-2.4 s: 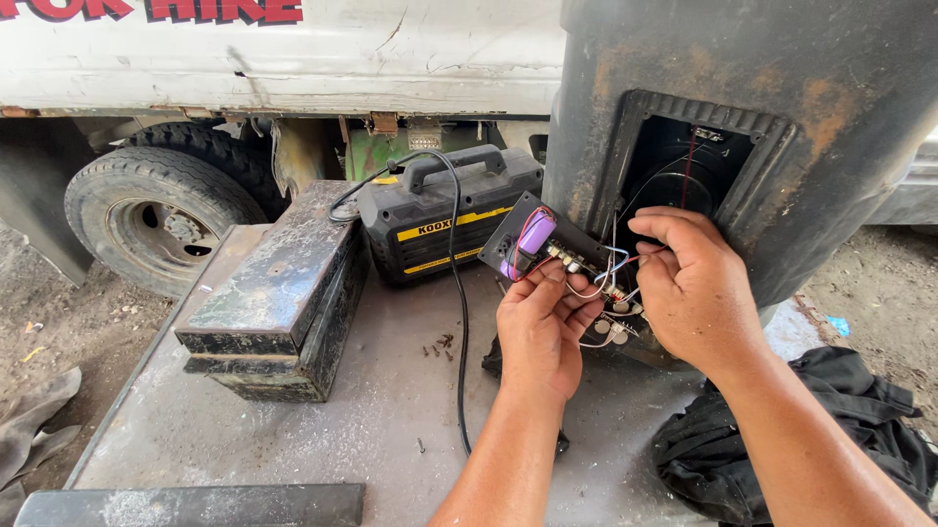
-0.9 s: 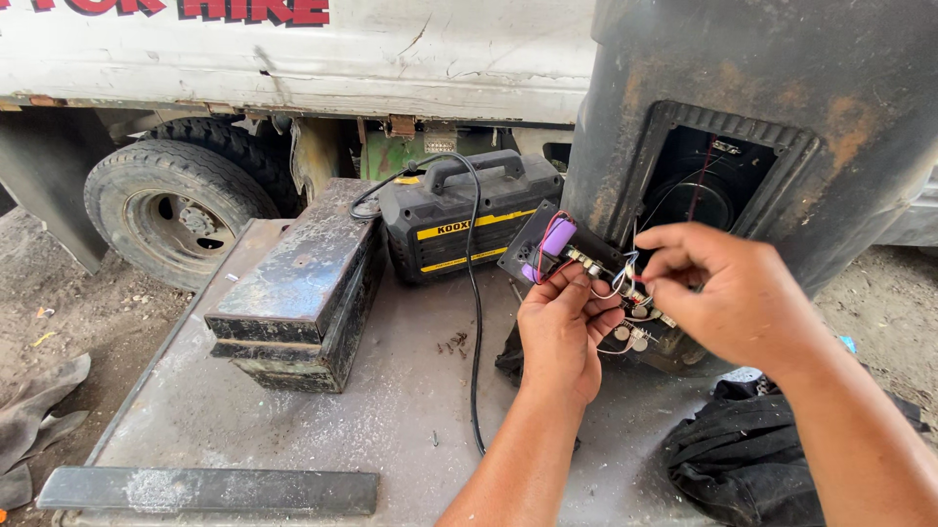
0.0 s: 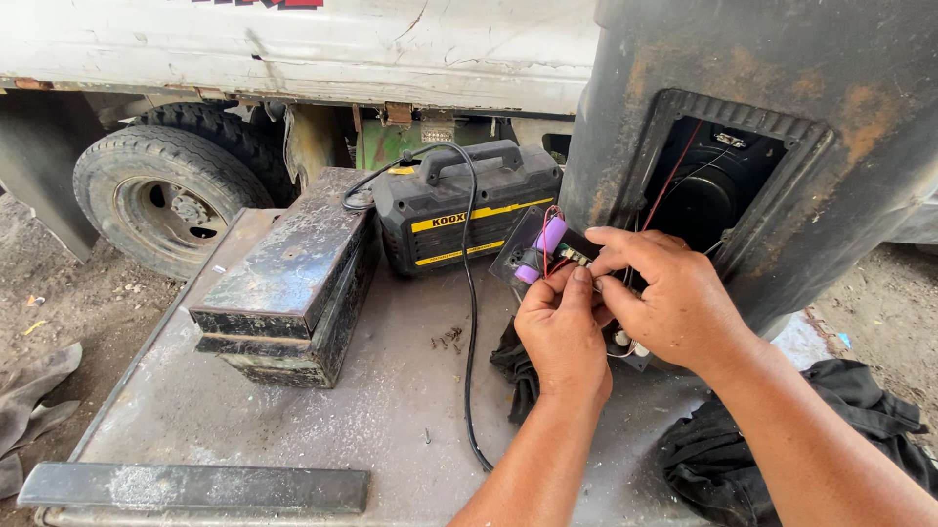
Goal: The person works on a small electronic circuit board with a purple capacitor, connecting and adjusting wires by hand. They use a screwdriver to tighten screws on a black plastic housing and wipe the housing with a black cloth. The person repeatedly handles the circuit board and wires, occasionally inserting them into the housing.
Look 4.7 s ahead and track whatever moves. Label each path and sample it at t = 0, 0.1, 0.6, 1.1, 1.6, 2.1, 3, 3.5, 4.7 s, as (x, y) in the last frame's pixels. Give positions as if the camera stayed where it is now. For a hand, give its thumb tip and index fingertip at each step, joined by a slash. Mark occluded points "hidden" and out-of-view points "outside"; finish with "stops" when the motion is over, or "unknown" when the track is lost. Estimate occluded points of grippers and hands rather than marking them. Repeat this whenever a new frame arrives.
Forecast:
circuit board panel with purple battery: (575, 266) (578, 269) (611, 242) (607, 236) (613, 233) (614, 235) (614, 235) (608, 234) (603, 230)
left hand: (579, 268)/(585, 267) (576, 271)/(585, 269) (608, 250)/(619, 245) (607, 252)/(615, 247) (611, 244)/(617, 241) (607, 246)/(617, 240) (603, 245)/(613, 244) (599, 253)/(609, 247) (614, 262)/(618, 250)
right hand: (605, 279)/(594, 235) (613, 261)/(602, 224) (635, 250)/(622, 192) (628, 245)/(632, 201) (638, 245)/(641, 207) (635, 248)/(644, 210) (635, 249)/(641, 210) (628, 248)/(635, 214) (625, 249)/(630, 214)

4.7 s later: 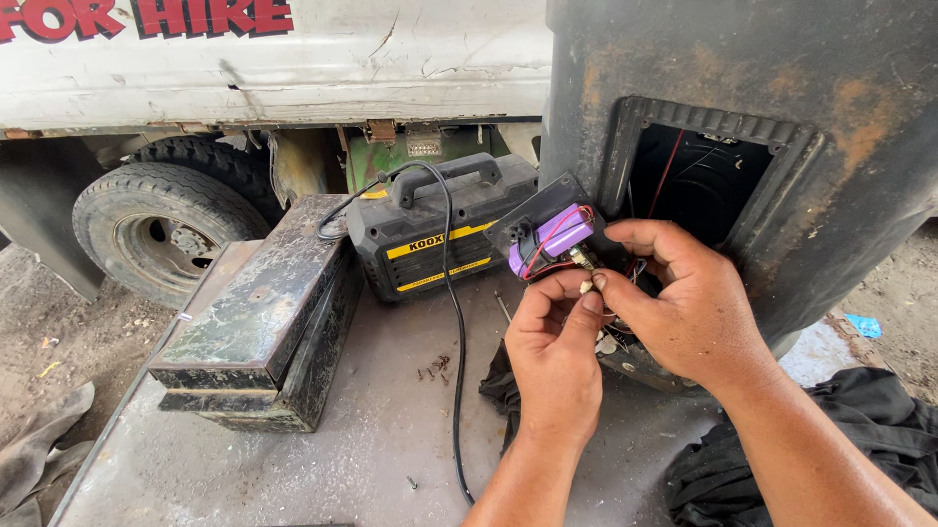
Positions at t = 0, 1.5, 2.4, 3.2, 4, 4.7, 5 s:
circuit board panel with purple battery: (577, 256) (584, 263) (587, 263) (593, 259) (598, 243) (583, 237) (589, 242)
left hand: (592, 292)/(594, 278) (579, 273)/(584, 269) (580, 273)/(591, 273) (585, 267)/(595, 268) (588, 258)/(599, 264) (573, 252)/(583, 257) (580, 257)/(593, 270)
right hand: (603, 276)/(608, 236) (611, 283)/(607, 261) (618, 283)/(609, 259) (622, 280)/(615, 258) (610, 272)/(616, 244) (606, 270)/(601, 249) (612, 278)/(607, 257)

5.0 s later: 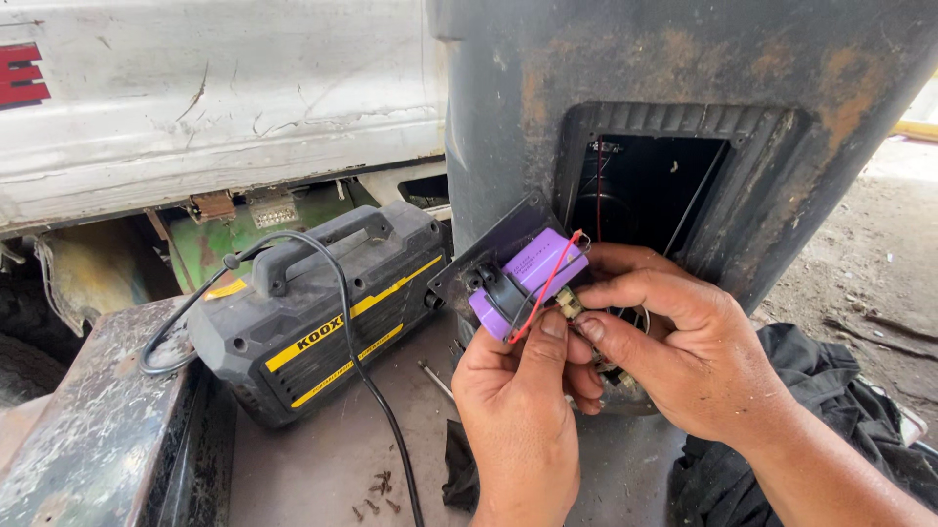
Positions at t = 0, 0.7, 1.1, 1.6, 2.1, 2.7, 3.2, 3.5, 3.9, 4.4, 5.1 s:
circuit board panel with purple battery: (554, 290) (558, 290) (560, 288) (586, 276) (579, 301) (570, 321) (568, 321) (567, 322) (564, 323) (528, 373) (542, 378)
left hand: (553, 312)/(573, 325) (561, 320)/(575, 310) (552, 317)/(572, 308) (560, 371)/(600, 309) (492, 334)/(492, 332) (560, 379)/(567, 340) (557, 370)/(565, 331) (557, 371)/(564, 335) (561, 372)/(568, 334) (468, 324)/(438, 259) (491, 326)/(457, 288)
right hand: (592, 326)/(578, 303) (601, 314)/(584, 299) (582, 345)/(595, 295) (613, 307)/(623, 281) (611, 306)/(626, 280) (597, 332)/(598, 301) (599, 332)/(598, 302) (598, 331)/(597, 308) (592, 329)/(595, 306) (556, 370)/(552, 344) (599, 389)/(599, 343)

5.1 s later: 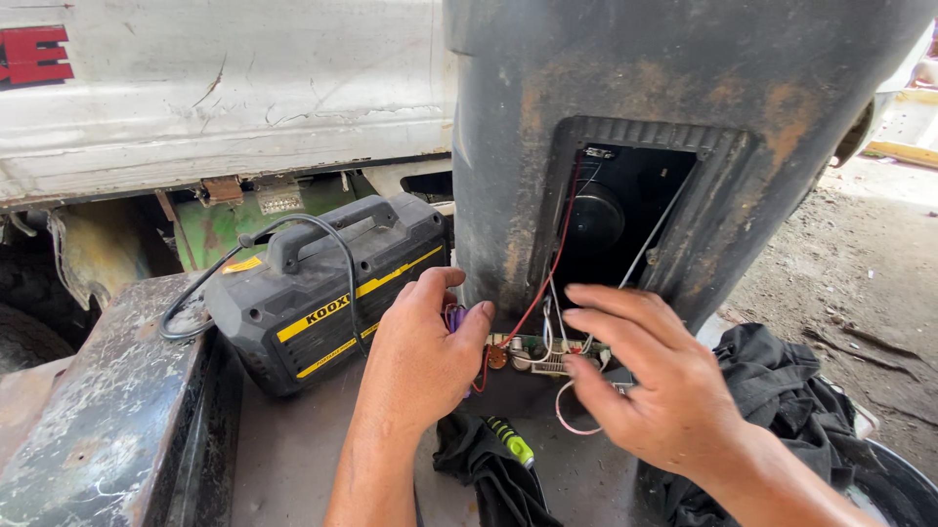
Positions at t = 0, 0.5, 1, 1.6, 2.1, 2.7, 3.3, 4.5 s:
circuit board panel with purple battery: (528, 356) (584, 376) (489, 348) (543, 354) (520, 359) (492, 365) stops
small black wiping cloth: (491, 468) (491, 468) (491, 468) (510, 519) (550, 439) (574, 372) (596, 307) (624, 310)
left hand: (485, 305)/(456, 272) (594, 348)/(561, 277) (667, 399)/(654, 361) (547, 369)/(527, 342) (547, 354)/(539, 329) (553, 289)/(548, 317) (577, 283)/(578, 288) (615, 304)/(619, 300)
right hand: (576, 362)/(578, 321) (665, 366)/(669, 327) (677, 431)/(674, 382) outside/(484, 469) (564, 390)/(549, 374) (635, 346)/(632, 310) (656, 196)/(803, 80) (653, 205)/(891, 93)

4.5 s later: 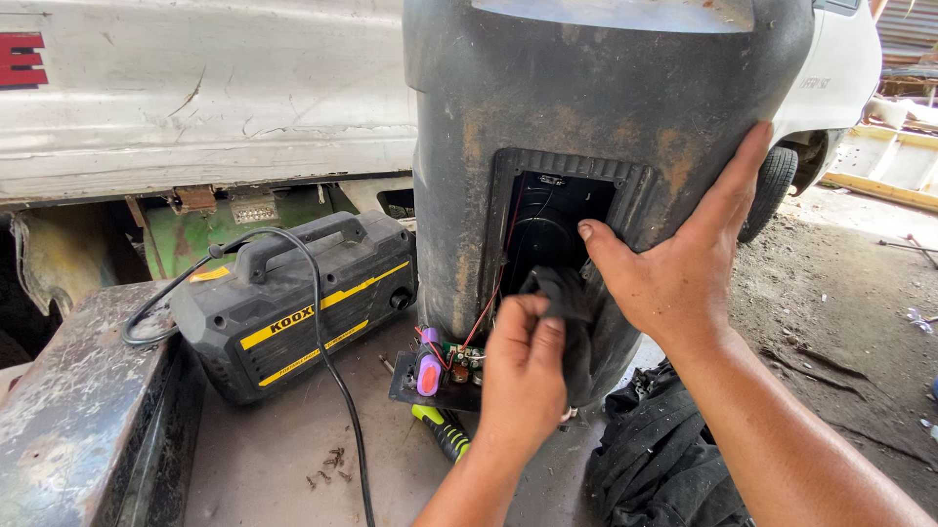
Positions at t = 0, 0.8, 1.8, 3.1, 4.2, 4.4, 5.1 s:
black plastic speaker housing: (586, 183) (589, 192) (600, 186) (617, 162) (619, 170) stops
small black wiping cloth: (564, 322) (593, 323) (612, 302) (712, 195) (583, 314) (511, 317) (649, 297)
left hand: (558, 317)/(563, 314) (564, 376)/(597, 306) (612, 350)/(628, 267) (716, 308)/(638, 201) (507, 344)/(507, 326) (428, 286)/(431, 278) (625, 259)/(617, 245)
right hand: (592, 229)/(769, 143) (616, 223)/(772, 161) (629, 227)/(797, 140) (613, 257)/(769, 170) (613, 282)/(765, 164) (609, 279)/(766, 165) (618, 265)/(778, 173)

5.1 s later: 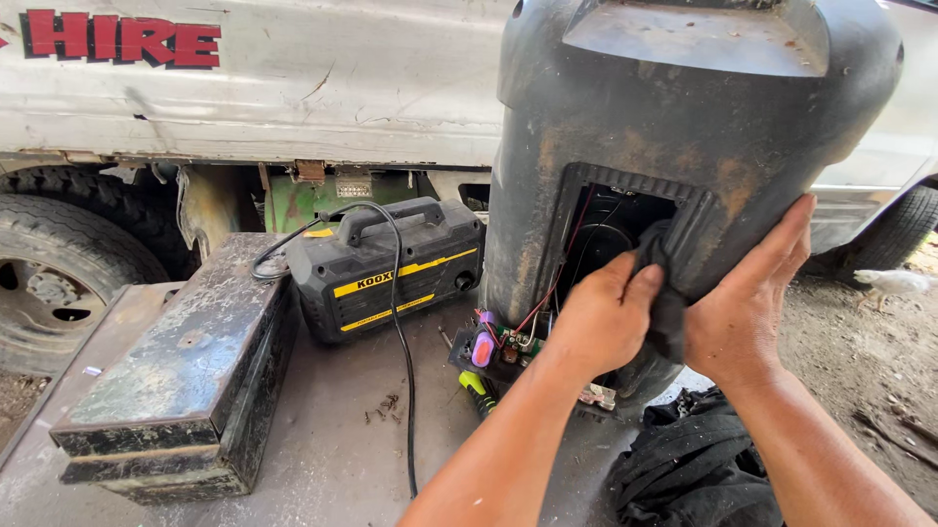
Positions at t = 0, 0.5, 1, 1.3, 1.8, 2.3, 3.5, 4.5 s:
black plastic speaker housing: (660, 190) (646, 195) (639, 194) (621, 190) (608, 182) (620, 188) (551, 212) (551, 212)
small black wiping cloth: (663, 293) (442, 254) (507, 248) (501, 249) (517, 257) (505, 259) (435, 231) (431, 236)
green and black screwdriver: (476, 389) (476, 389) (476, 389) (476, 389) (476, 389) (476, 389) (476, 389) (452, 369)
left hand: (658, 266)/(657, 255) (460, 254)/(446, 263) (503, 263)/(504, 255) (505, 271)/(512, 243) (512, 277)/(517, 239) (502, 266)/(512, 242) (432, 233)/(444, 221) (424, 239)/(426, 225)
right hand: (657, 274)/(818, 208) (662, 285)/(820, 211) (679, 288)/(826, 206) (683, 274)/(828, 180) (705, 272)/(838, 159) (724, 278)/(854, 170) (486, 390)/(480, 367) (443, 377)/(453, 356)

